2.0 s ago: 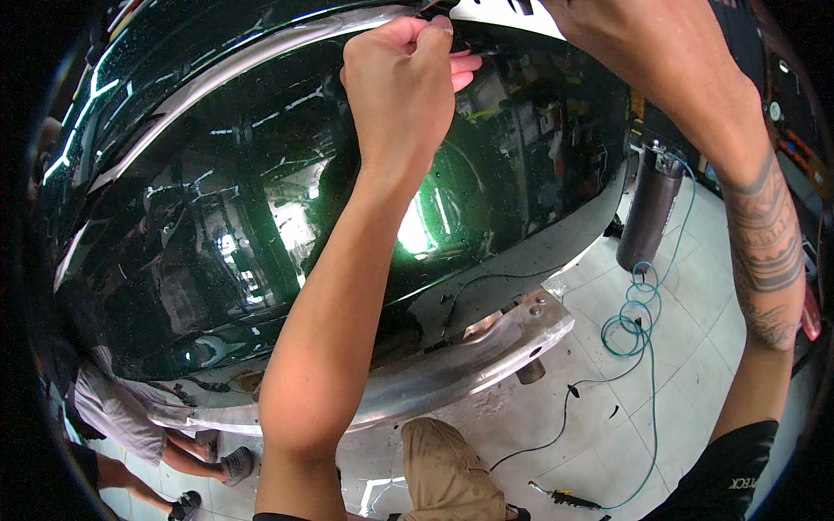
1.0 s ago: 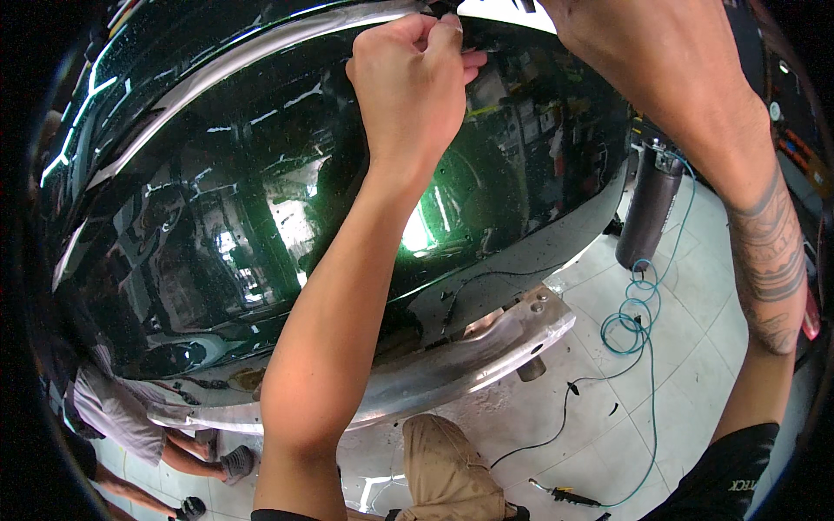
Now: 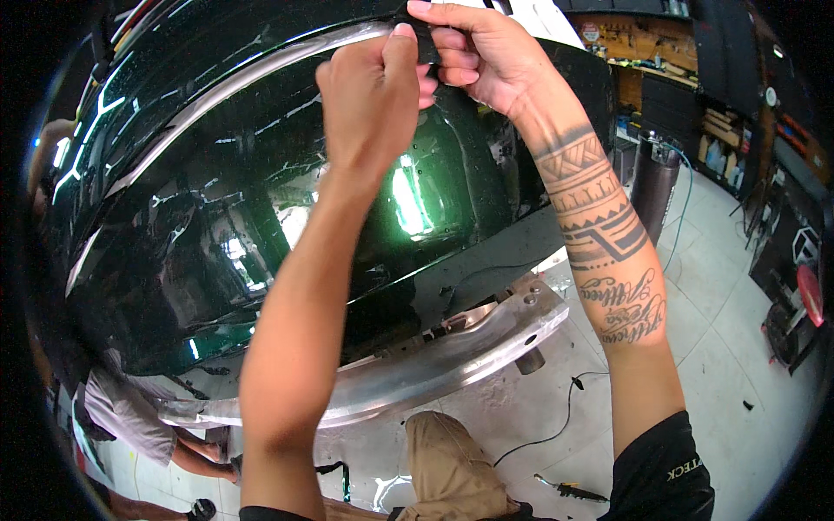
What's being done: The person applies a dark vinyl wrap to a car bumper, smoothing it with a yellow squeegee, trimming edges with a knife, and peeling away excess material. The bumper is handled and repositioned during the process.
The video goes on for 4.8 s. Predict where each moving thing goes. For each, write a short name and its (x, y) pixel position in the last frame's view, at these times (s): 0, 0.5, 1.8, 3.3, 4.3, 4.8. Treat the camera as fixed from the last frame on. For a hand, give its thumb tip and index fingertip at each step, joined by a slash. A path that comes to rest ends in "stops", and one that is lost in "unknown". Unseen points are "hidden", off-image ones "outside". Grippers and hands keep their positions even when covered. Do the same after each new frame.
silver utility knife: hidden hidden (446, 19) (446, 16) (462, 28) (463, 8)
strip of excess dark vinyl: (422, 36) (423, 37) (403, 32) (399, 28) (403, 23) (401, 12)
left hand: (404, 30)/(410, 46) (369, 18)/outside (368, 7)/outside outside (369, 22)/outside (363, 26)/outside
right hand: (414, 9)/(452, 27) (400, 14)/(396, 22) (397, 35)/(411, 48) (401, 37)/(416, 54) (410, 33)/(416, 50) (401, 14)/(417, 22)

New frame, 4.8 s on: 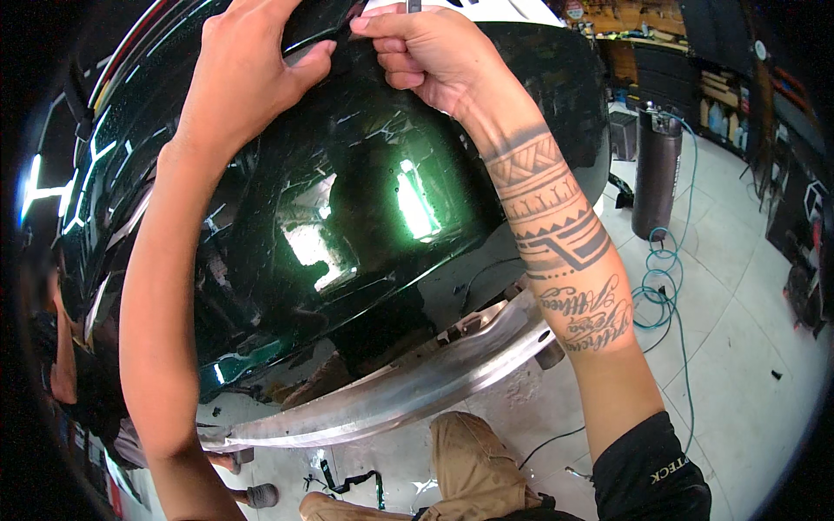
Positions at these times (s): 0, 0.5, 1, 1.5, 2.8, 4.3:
silver utility knife: (414, 7) (407, 4) (401, 1) (411, 7) (440, 12) hidden
strip of excess dark vinyl: (352, 23) (352, 31) (360, 23) (352, 27) hidden (404, 24)
left hand: (314, 47)/outside (312, 41)/outside (348, 12)/outside (326, 22)/outside (298, 49)/outside (298, 33)/outside
right hand: (352, 26)/(370, 30) (361, 22)/(362, 31) (349, 28)/(365, 30) (357, 35)/(369, 39) (392, 28)/(402, 39) (458, 48)/(459, 31)

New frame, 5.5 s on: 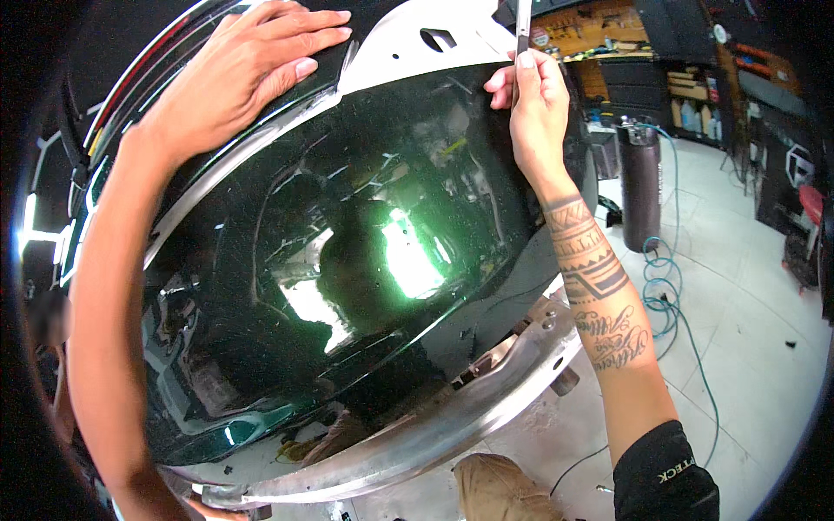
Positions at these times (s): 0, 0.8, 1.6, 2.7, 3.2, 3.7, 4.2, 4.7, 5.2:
yellow squeegee: hidden hidden hidden hidden hidden hidden hidden (502, 3) (457, 10)
silver utility knife: (523, 42) (651, 178) hidden (643, 77) (598, 12) hidden hidden hidden hidden
left hand: (307, 62)/(337, 26) (372, 112)/(369, 103) (343, 143)/(355, 140) (446, 42)/(427, 21) (796, 251)/(798, 272) (795, 241)/(795, 254) unknown
right hand: (525, 54)/(508, 56) (647, 194)/(631, 193) unknown

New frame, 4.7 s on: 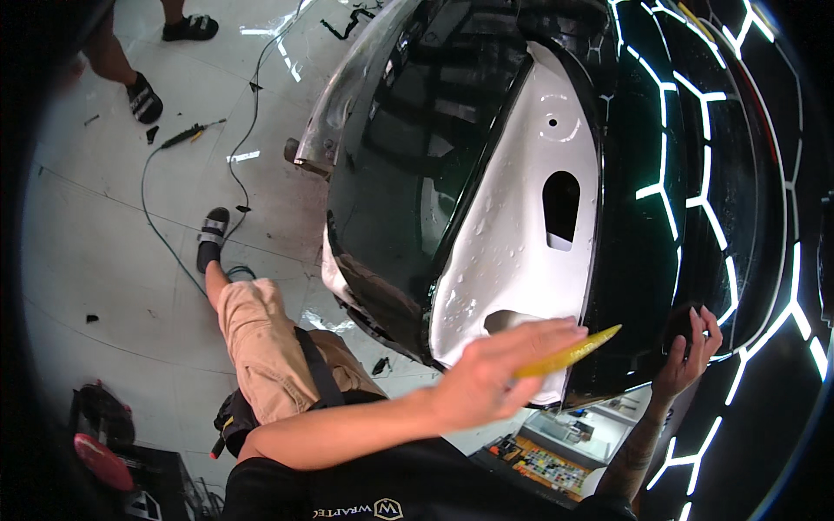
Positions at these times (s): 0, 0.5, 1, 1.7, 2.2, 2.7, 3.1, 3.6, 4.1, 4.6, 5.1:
yellow squeegee: (568, 353) (592, 227) (580, 154) (526, 198) (582, 127) (602, 161) (601, 179) (606, 198) (603, 198) (554, 108) (568, 104)
left hand: (542, 368)/(580, 326) (586, 254)/(589, 202) (600, 172)/(587, 181) (545, 197)/(546, 191) (598, 139)/(586, 132) (615, 170)/(609, 164) (615, 183)/(610, 184) (618, 200)/(611, 204) (614, 200)/(605, 209) (561, 97)/(539, 87) (576, 88)/(556, 84)
right hand: (683, 335)/(695, 309) (683, 339)/(693, 314) (678, 351)/(689, 328) (675, 344)/(689, 319) (676, 359)/(689, 334) (674, 364)/(689, 340) (672, 370)/(687, 346) (669, 377)/(687, 353) (667, 368)/(685, 346) (670, 360)/(685, 336) (668, 361)/(684, 337)

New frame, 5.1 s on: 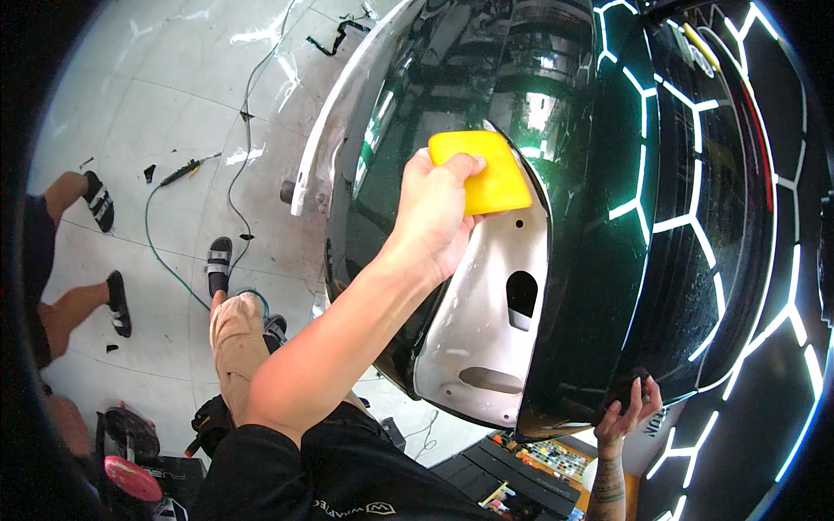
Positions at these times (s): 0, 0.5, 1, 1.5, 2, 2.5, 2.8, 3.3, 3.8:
yellow squeegee: (480, 172) (517, 236) (286, 296) (117, 341) (147, 395) (183, 442) (185, 494) hidden hidden
silver utility knife: hidden hidden hidden (140, 340) (159, 313) (228, 457) outside outside hidden
left hand: (482, 158)/(472, 147) (516, 233)/(505, 209) (263, 305)/(318, 203) (100, 295)/(150, 300) (178, 342)/(191, 305) (227, 433)/(236, 430) (236, 519)/(229, 497) unknown
right hand: (619, 403)/(639, 380) (620, 403)/(638, 378) (660, 484)/(673, 462) (187, 374)/(221, 369) (186, 332)/(190, 329) (270, 499)/(262, 476) outside outside unknown

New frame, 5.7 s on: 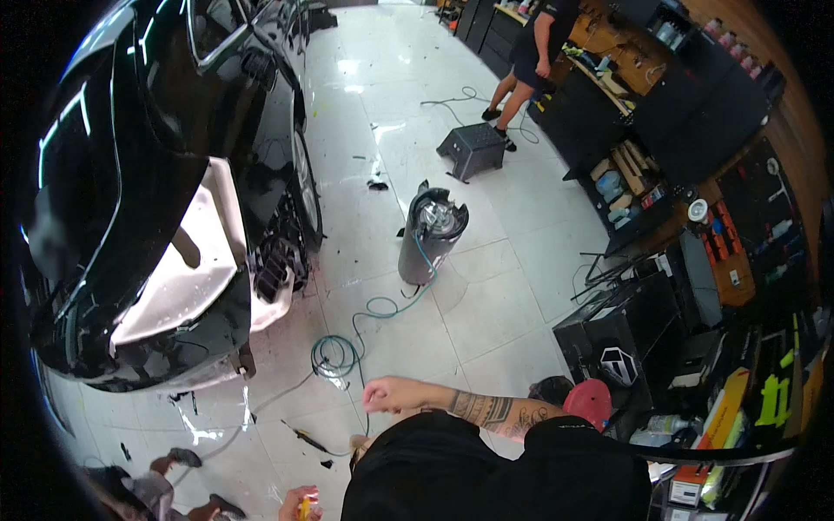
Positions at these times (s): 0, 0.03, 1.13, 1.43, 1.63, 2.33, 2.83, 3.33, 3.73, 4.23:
yellow squeegee: (305, 508) (306, 506) (332, 515) (292, 492) (248, 418) (206, 212) (158, 257) (246, 175) (260, 311) (203, 401)
left hand: (315, 507)/(311, 491) (317, 506)/(313, 491) (343, 506)/(333, 493) (302, 484)/(295, 471) (244, 414)/(249, 399) (155, 439)/(165, 425) (150, 417)/(152, 409) (181, 421)/(186, 417) (232, 347)/(230, 330) (207, 392)/(211, 376)
right hand: (365, 414)/(362, 406) (370, 396)/(366, 387) (423, 380)/(424, 380) (383, 357)/(381, 344) (293, 412)/(278, 391) (220, 224)/(215, 226) (171, 256)/(149, 246) (246, 181)/(243, 155) (249, 307)/(244, 297) (221, 369)/(224, 355)

